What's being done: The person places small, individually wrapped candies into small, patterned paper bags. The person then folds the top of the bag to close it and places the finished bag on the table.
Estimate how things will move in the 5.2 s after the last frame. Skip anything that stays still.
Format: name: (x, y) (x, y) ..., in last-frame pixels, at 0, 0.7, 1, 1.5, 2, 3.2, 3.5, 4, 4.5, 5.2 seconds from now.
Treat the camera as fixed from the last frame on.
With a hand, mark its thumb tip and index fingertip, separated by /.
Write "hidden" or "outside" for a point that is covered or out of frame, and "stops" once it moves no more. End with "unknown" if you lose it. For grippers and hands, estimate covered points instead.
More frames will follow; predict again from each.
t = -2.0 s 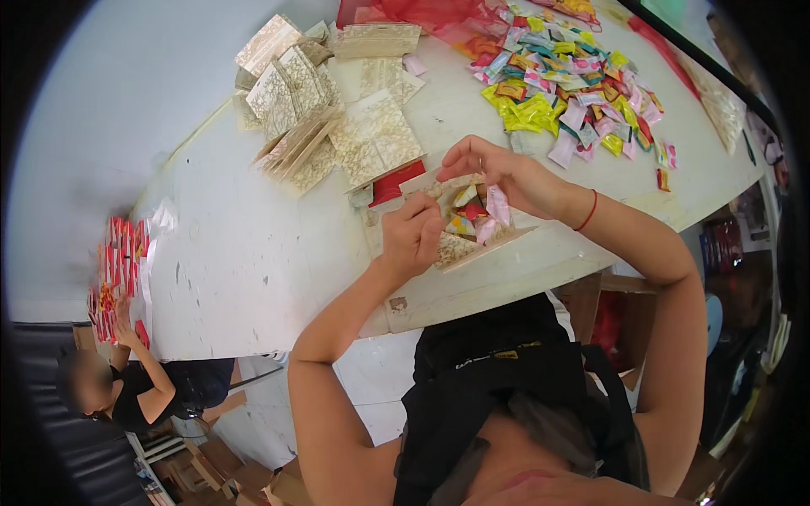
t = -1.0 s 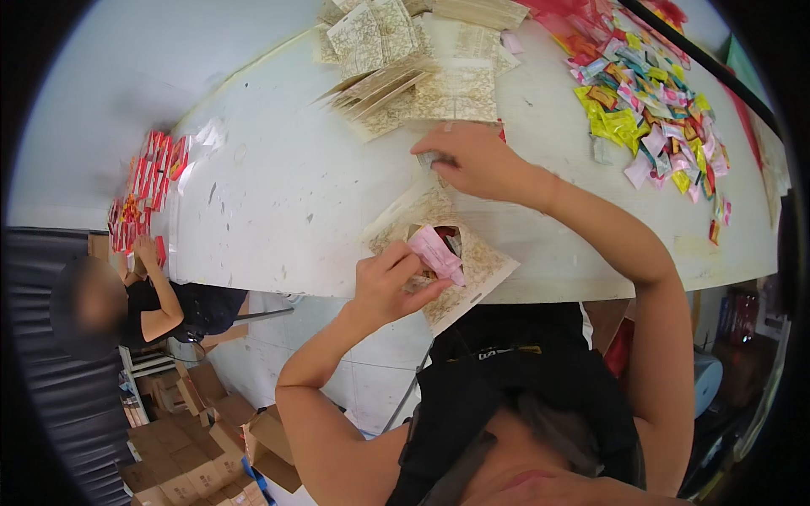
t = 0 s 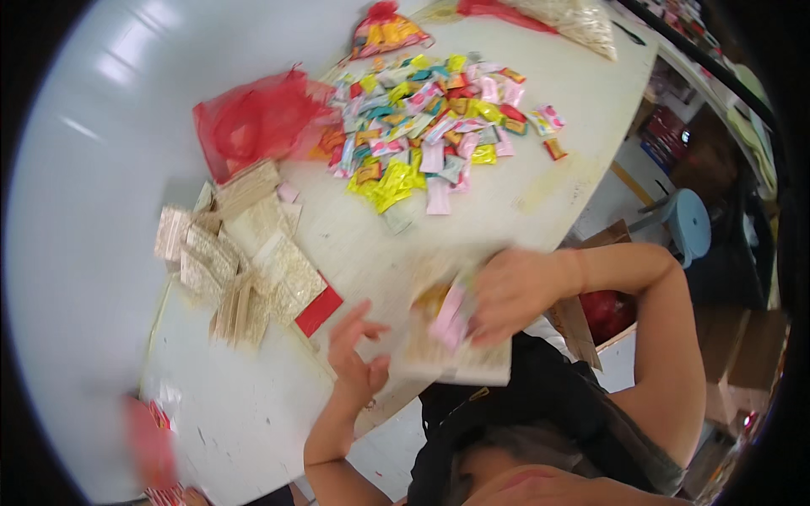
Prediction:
gold patterned paper bag: (453, 323) (569, 72) stops
gold patterned paper bag: (289, 276) (380, 298) (422, 316) (414, 330) (419, 336) (420, 313) stops
bunch of pink and white candies: hidden hidden hidden hidden hidden (456, 164) (458, 165) (446, 153) (427, 268) (422, 299)
left hand: (389, 343)/(373, 323) (405, 348)/(410, 334) (434, 358)/(429, 328) (423, 340)/(411, 346) (412, 344)/(403, 352) (423, 324)/(404, 293) (424, 321)/(405, 289) (423, 324)/(406, 289) (429, 323)/(409, 286) (429, 317)/(410, 284)
right hand: (482, 341)/(482, 322) (497, 149)/(486, 127) (455, 326)/(436, 308) (464, 337)/(429, 306) (438, 360)/(430, 349) (469, 171)/(458, 156) (465, 176)/(456, 154) (452, 154)/(435, 143) (407, 265)/(402, 259) (426, 304)/(413, 290)

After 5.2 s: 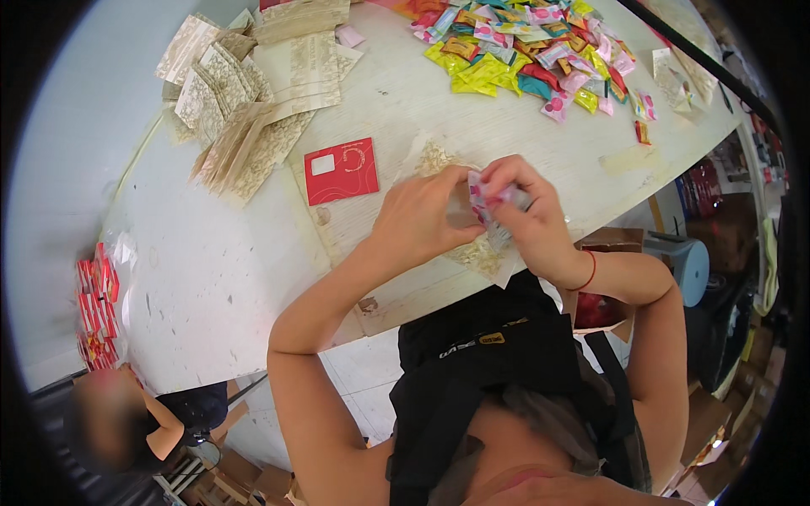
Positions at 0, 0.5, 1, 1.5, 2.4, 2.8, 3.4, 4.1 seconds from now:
gold patterned paper bag: (462, 213) (473, 220) (469, 214) (470, 216) (458, 203) (451, 200) stops
bunch of pink and white candies: (491, 202) (478, 204) (464, 211) (460, 211) (453, 199) (450, 200) stops
bunch of yellow and orange candies: hidden hidden hidden (486, 74) (471, 75) (442, 111) (549, 78) (535, 62)
left hand: (477, 226)/(468, 181) (475, 236)/(462, 192) (476, 235)/(471, 179) (471, 233)/(465, 181) (463, 221)/(457, 167) (452, 223)/(449, 169) stops
right hand: (492, 210)/(487, 188) (493, 206)/(464, 172) (524, 241)/(502, 209) (526, 198)/(503, 172) (482, 91)/(464, 73) (450, 119)/(440, 107) (536, 84)/(540, 74) (538, 80)/(535, 70)

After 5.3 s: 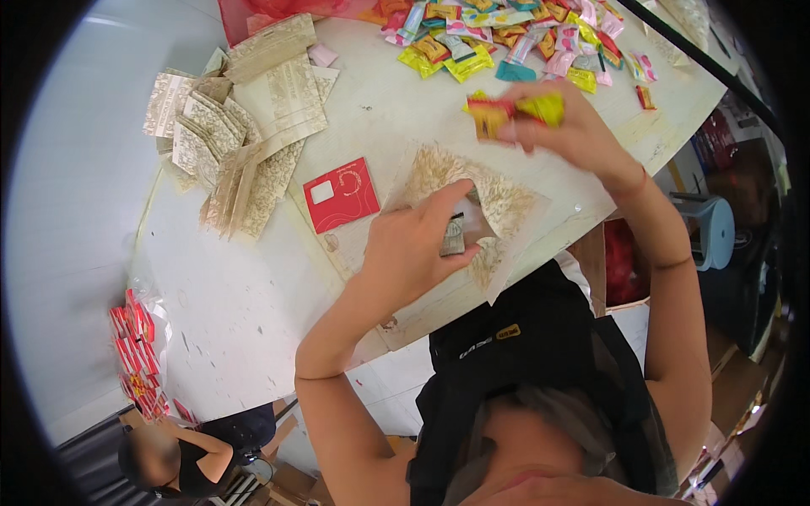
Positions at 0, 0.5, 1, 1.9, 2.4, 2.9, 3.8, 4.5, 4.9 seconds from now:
gold patterned paper bag: (471, 218) (472, 229) (467, 228) (464, 228) (395, 298) (277, 358) (276, 330) (274, 339) (424, 339)
bunch of yellow and orange candies: (513, 111) (480, 225) (509, 157) (461, 200) (393, 273) hidden hidden (270, 330) (323, 296)
red and orange wrapped candy: (489, 119) (446, 311) (434, 352) (434, 352) (434, 352) (434, 352) (448, 342) (290, 463) (428, 319)
left hand: (470, 249)/(466, 186) (475, 253)/(473, 191) (482, 252)/(473, 185) (479, 226)/(457, 173) (420, 311)/(389, 247) (300, 411)/(302, 411) (456, 324)/(456, 325) (289, 433)/(285, 428) (412, 319)/(416, 317)
right hand: (499, 135)/(499, 131) (482, 242)/(463, 204) (487, 181)/(488, 143) (473, 200)/(453, 182) (444, 296)/(434, 284) (274, 348)/(274, 341) (267, 343)/(259, 333) (306, 349)/(301, 342) (446, 330)/(455, 324)

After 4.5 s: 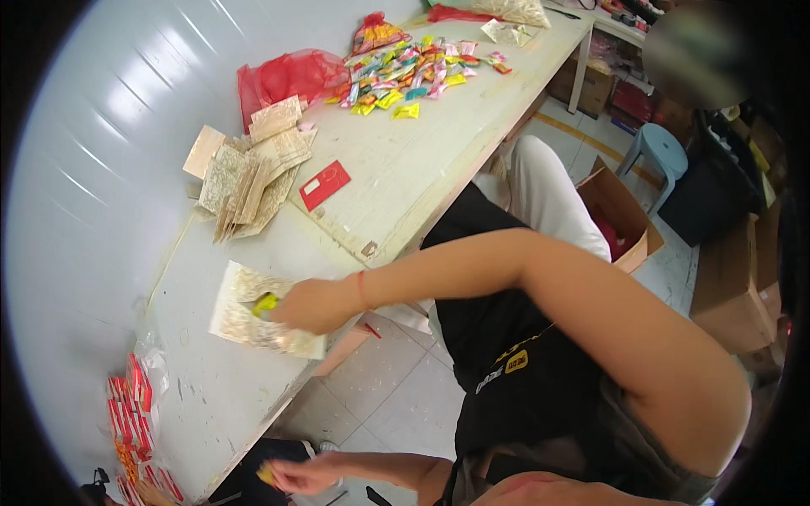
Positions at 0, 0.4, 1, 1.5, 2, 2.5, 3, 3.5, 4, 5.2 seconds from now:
gold patterned paper bag: (266, 311) (388, 224) (387, 153) (389, 143) (437, 108) (503, 49) (482, 28) stops
gold patterned paper bag: hidden hidden hidden hidden hidden hidden hidden (251, 218) (299, 151) (415, 173)
bunch of yellow and orange candies: (263, 304) (310, 242) (393, 149) (400, 145) (430, 104) hidden hidden hidden hidden hidden
red and orange wrapped candy: (268, 474) (386, 199) (396, 132) (403, 116) hidden hidden hidden hidden hidden hidden
left hand: (283, 470)/(278, 467) (375, 209)/(377, 201) (397, 155)/(391, 136) (419, 160)/(398, 139) (445, 111)/(421, 89) outside outside (232, 235)/(226, 232) (342, 160)/(342, 141) (423, 154)/(413, 172)
right hand: (298, 331)/(294, 327) (412, 227)/(419, 222) (422, 155)/(417, 154) (429, 138)/(420, 136) (454, 107)/(449, 105) (529, 45)/(530, 45) (461, 62)/(462, 47) (409, 51)/(403, 44) (409, 113)/(385, 116) (426, 164)/(402, 145)

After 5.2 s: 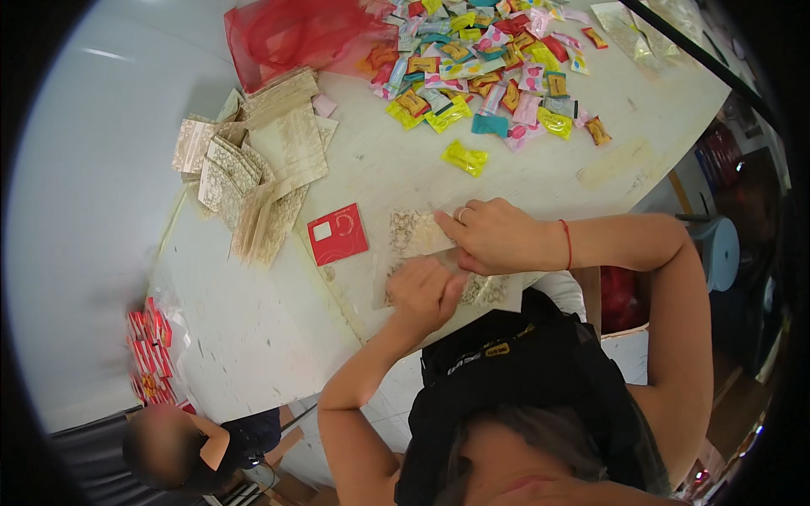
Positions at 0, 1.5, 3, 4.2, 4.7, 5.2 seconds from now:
yellow wrapped candy: (464, 158) (460, 186) hidden hidden hidden hidden
bunch of yellow, pink and grey candies: hidden hidden (598, 123) (556, 107) (549, 106) (528, 112)
left hand: (462, 275)/(443, 286) (450, 280)/(437, 231) stops
right hand: (466, 255)/(447, 218) (454, 182)/(451, 168) (604, 93)/(600, 98) (541, 103)/(528, 81) (537, 105)/(516, 78) (521, 127)/(511, 99)

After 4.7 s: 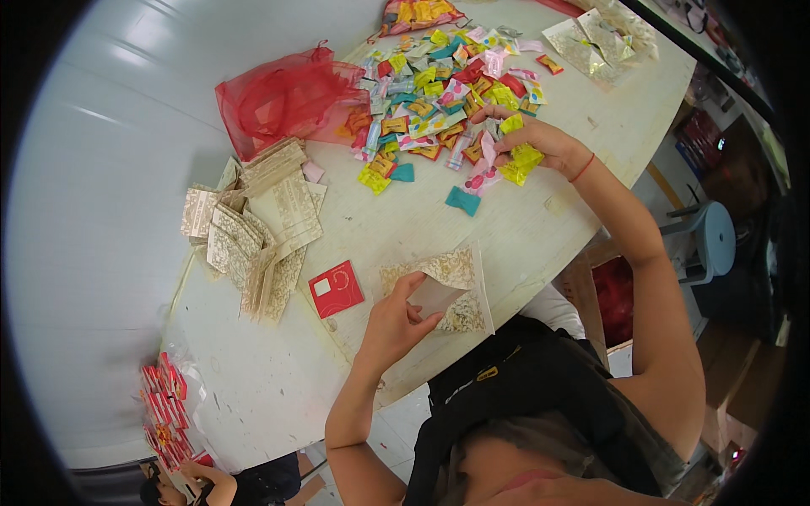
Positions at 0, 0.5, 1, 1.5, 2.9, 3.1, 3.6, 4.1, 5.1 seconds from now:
gold patterned paper bag: (439, 291) (439, 292) (438, 293) (438, 294) (437, 280) (431, 283) (422, 282) (422, 280) (425, 266)
bunch of yellow, pink and grey candies: (506, 145) (490, 154) (480, 155) (490, 118) (434, 256) (439, 266) (423, 283) (421, 275) (414, 265)
left hand: (438, 319)/(419, 277) (435, 320)/(419, 278) (437, 317)/(419, 277) (437, 318)/(421, 278) (448, 292)/(420, 259) (448, 294)/(422, 259) (435, 296)/(414, 254) (430, 287)/(407, 249) (419, 280)/(401, 245)
right hand: (494, 148)/(474, 125) (486, 169)/(473, 145) (480, 167)/(469, 147) (490, 131)/(482, 120) (421, 266)/(420, 254) (431, 282)/(420, 258) (412, 274)/(403, 255) (461, 303)/(416, 279) (504, 351)/(482, 347)

